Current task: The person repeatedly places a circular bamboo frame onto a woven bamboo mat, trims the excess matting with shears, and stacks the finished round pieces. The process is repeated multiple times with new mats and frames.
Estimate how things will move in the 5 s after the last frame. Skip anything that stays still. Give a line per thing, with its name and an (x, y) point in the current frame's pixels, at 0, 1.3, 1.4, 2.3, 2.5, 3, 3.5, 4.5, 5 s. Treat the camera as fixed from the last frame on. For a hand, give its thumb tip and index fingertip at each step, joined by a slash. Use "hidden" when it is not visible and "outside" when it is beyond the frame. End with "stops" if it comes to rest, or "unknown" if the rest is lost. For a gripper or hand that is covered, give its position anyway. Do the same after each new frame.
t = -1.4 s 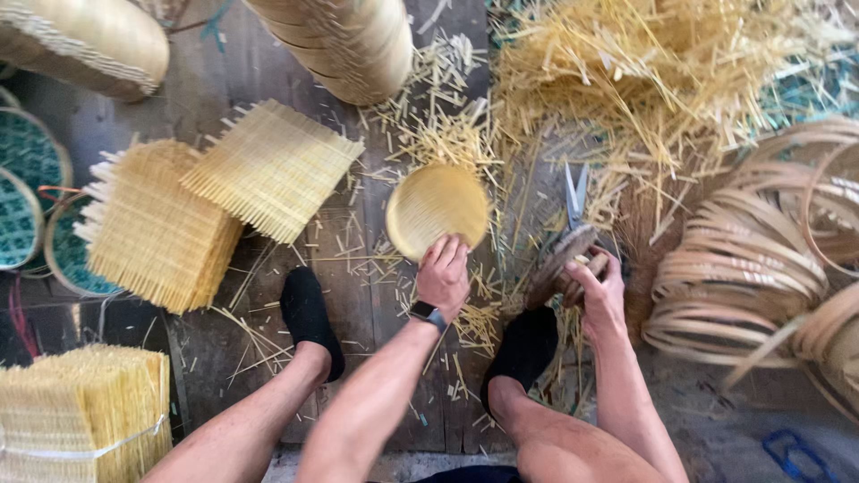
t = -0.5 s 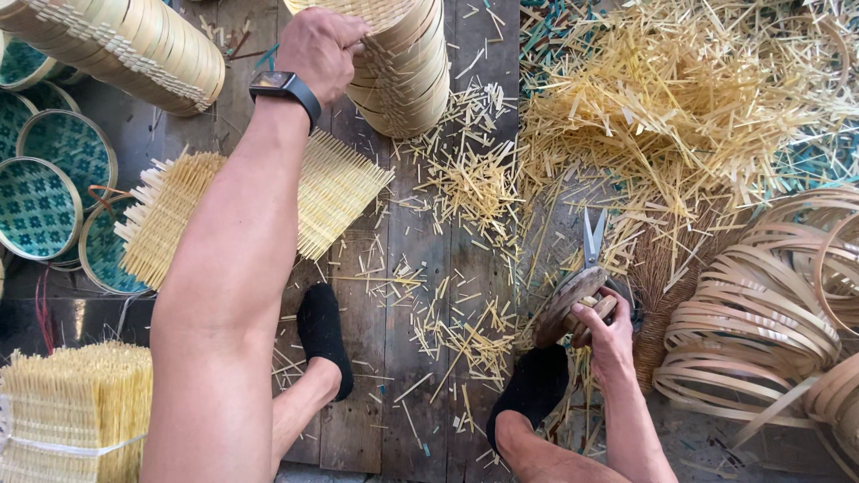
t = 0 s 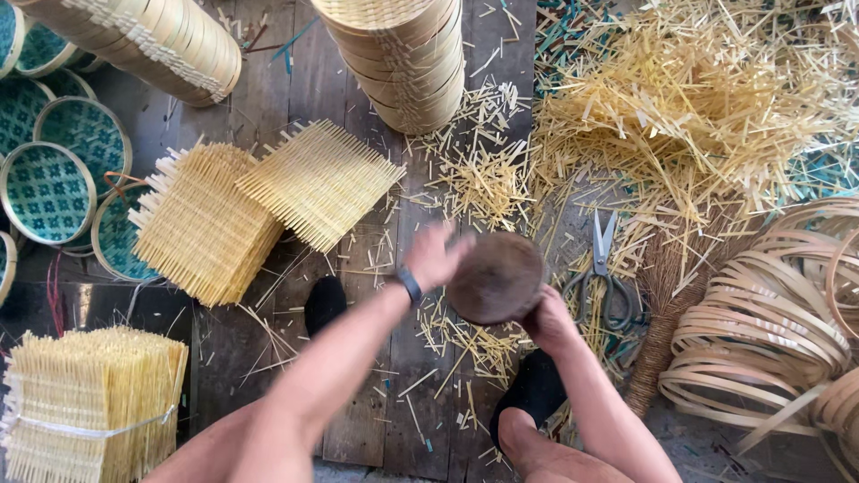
woven bamboo mat: (322, 184) (465, 277) (463, 277) (467, 285) stops
thin bamboo ring: hidden hidden hidden hidden (645, 276) (513, 301) (487, 286) (469, 274) (471, 278)
left hand: (472, 238)/(450, 220) (422, 279)/(398, 255) (418, 272)/(403, 257) (403, 250)/(380, 225) (491, 271)/(483, 223) (439, 237)/(437, 265) (420, 225)/(419, 251) (423, 266)/(421, 259) (427, 265)/(422, 259)
right hand: (524, 285)/(512, 280) (511, 292)/(515, 280) (512, 292)/(516, 281) (847, 279)/(846, 277) (724, 295)/(708, 288) (593, 247)/(591, 292) (572, 264)/(562, 306) (515, 278)/(524, 267) (520, 279)/(530, 270)

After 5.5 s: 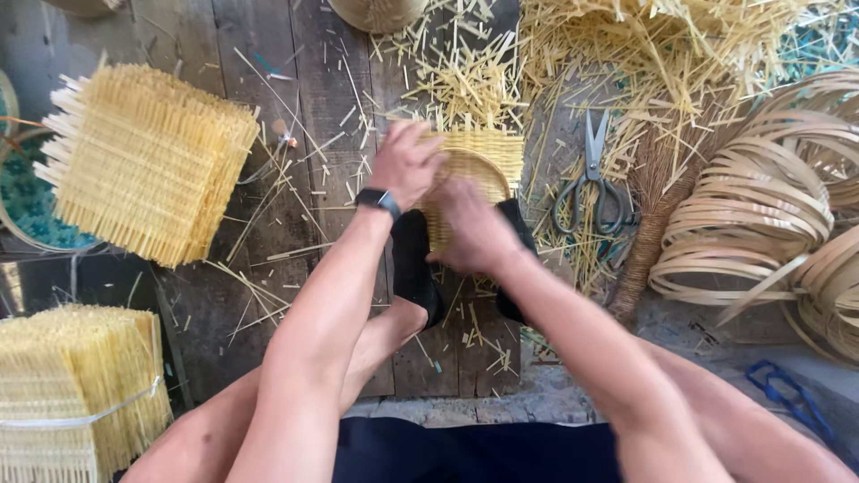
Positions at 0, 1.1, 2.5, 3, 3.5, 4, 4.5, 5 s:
woven bamboo mat: (456, 197) (453, 203) (484, 206) (480, 210) (484, 210) (483, 216) stops
thin bamboo ring: (456, 204) (453, 209) (475, 208) (472, 211) (475, 213) (476, 219) stops
large metal shears: (592, 174) (592, 174) (578, 209) (551, 190) (530, 189) (544, 191) (545, 198) (527, 191)
left hand: (437, 154)/(437, 141) (442, 141)/(434, 158) (490, 242)/(483, 186) (482, 248)/(488, 196) (490, 240)/(461, 185) (482, 248)/(481, 191) (492, 244)/(440, 191) (493, 249)/(481, 188)
right hand: (438, 251)/(442, 184) (472, 147)/(477, 161) (569, 234)/(591, 220) (555, 203)/(576, 189) (561, 204)/(577, 181) (556, 202)/(574, 186) (550, 205)/(571, 182) (546, 212)/(569, 176)

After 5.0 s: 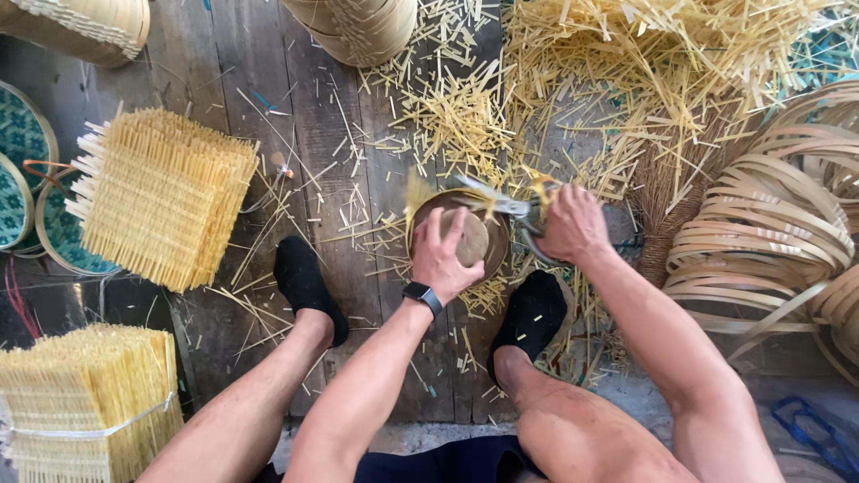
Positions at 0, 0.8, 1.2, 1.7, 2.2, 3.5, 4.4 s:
round dark wooden mold: (459, 239) (462, 242) (456, 238) (452, 232) (460, 242) (478, 235) (542, 232)
woven bamboo mat: (458, 237) (462, 239) hidden hidden hidden hidden (458, 217)
thin bamboo ring: (459, 239) (462, 241) (456, 238) (452, 232) (461, 239) (478, 235) (458, 217)
large metal shears: (518, 208) (515, 208) (518, 208) (533, 211) (599, 184) (591, 186) (591, 186)
left hand: (479, 266)/(464, 206) (483, 266)/(462, 207) (456, 279)/(480, 218) (461, 273)/(472, 212) (451, 198)/(449, 190) (448, 258)/(452, 254) (416, 199)/(421, 198)
right hand: (538, 229)/(564, 193) (545, 227)/(563, 195) (546, 223)/(561, 197) (554, 224)/(567, 216) (553, 215)/(578, 203) (514, 250)/(513, 257) (567, 224)/(557, 193)

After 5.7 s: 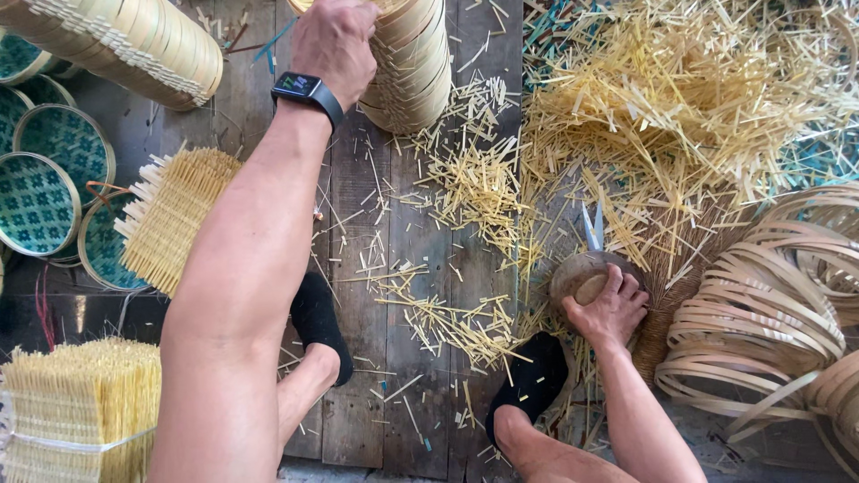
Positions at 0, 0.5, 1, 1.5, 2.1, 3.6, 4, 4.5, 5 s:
round dark wooden mold: (593, 284) (549, 266) (479, 298) (447, 284) (447, 284) hidden hidden hidden hidden
woven bamboo mat: (357, 3) outside stops
thin bamboo ring: (357, 4) outside stops
woven bamboo mat: (181, 219) (181, 219) (152, 240) (165, 238) (227, 220) (472, 284) stops
woven bamboo mat with long strips: hidden hidden hidden (169, 245) (247, 247) (300, 246) stops
thin bamboo ring: hidden hidden hidden hidden hidden outside outside outside (723, 350)
left hand: (362, 26)/(373, 23) (379, 59)/(369, 14) (202, 283)/(176, 273) (208, 278)/(207, 277) (251, 260)/(253, 256) (372, 260)/(356, 246) (374, 259)/(362, 246) (377, 263)/(362, 245) (622, 324)/(644, 313)
right hand: (568, 305)/(613, 267) (587, 265)/(569, 251) (525, 300)/(508, 305) (479, 328)/(473, 330) (503, 309)/(499, 306) outside outside (792, 394)/(824, 405) (647, 425)/(667, 428)

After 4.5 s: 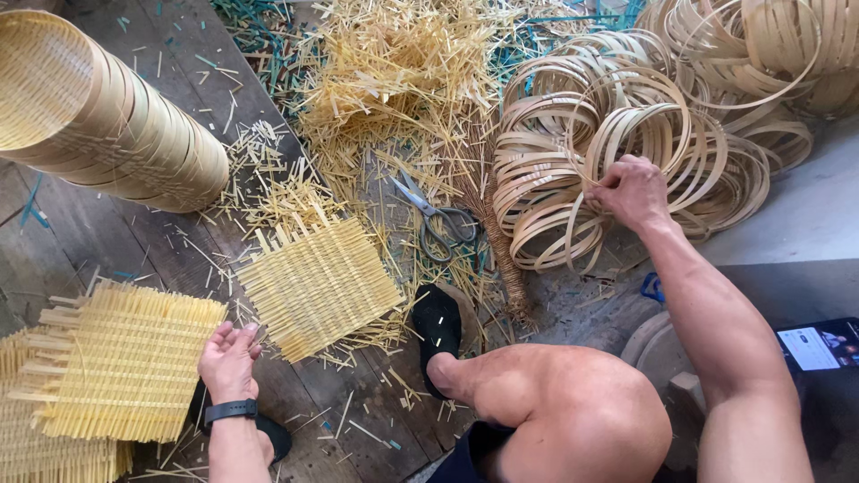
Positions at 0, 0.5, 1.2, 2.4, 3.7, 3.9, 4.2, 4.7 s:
thin bamboo ring: (639, 134) (483, 189) (369, 191) (294, 280) (342, 271) stops
left hand: (251, 326)/(229, 323) (423, 221)/(437, 205) (297, 246)/(305, 235) (230, 271)/(263, 275) (306, 293)/(299, 295) (304, 289)/(296, 291) stops
right hand: (583, 196)/(603, 189) (489, 276)/(497, 266) (444, 239)/(454, 209) (339, 227)/(326, 218) (379, 244)/(384, 235) (381, 246)/(383, 236) stops

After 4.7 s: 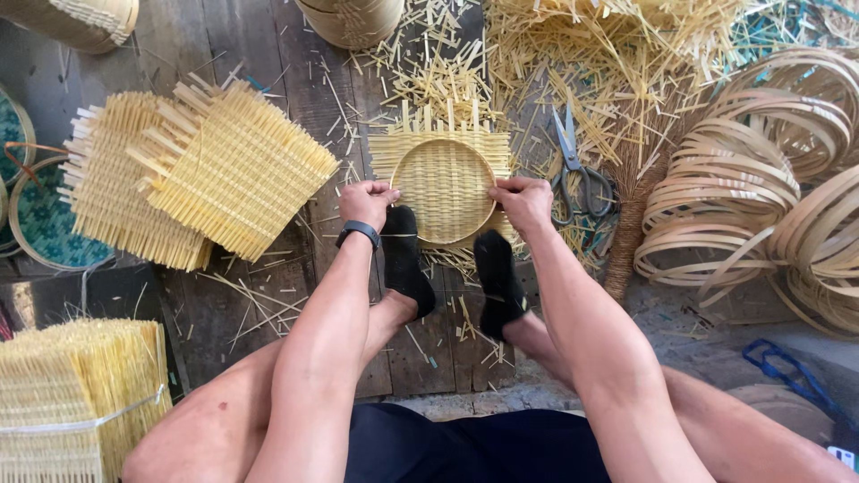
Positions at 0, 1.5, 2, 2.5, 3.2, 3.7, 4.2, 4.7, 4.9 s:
round dark wooden mold: hidden hidden hidden hidden hidden (465, 179) (495, 201) (517, 215) (515, 215)
woven bamboo mat: (440, 184) (447, 194) (440, 198) (432, 194) (445, 188) (473, 170) (503, 205) (526, 220) (525, 219)
thin bamboo ring: (443, 190) (439, 202) (430, 205) (423, 200) (438, 193) (464, 178) (495, 201) (517, 215) (515, 215)
left hand: (398, 193)/(390, 189) (430, 140)/(432, 141) (420, 145)/(417, 145) (410, 150)/(403, 152) (383, 173)/(382, 178) (447, 170)/(443, 144) (447, 237)/(454, 219) (440, 209)/(430, 191) (485, 212)/(463, 187)
right hand: (492, 195)/(500, 186) (439, 244)/(441, 245) (431, 237)/(437, 251) (442, 145)/(446, 155) (402, 144)/(428, 140) (620, 184)/(624, 173) (489, 238)/(498, 168) (485, 243)/(485, 183) (510, 208)/(520, 170)

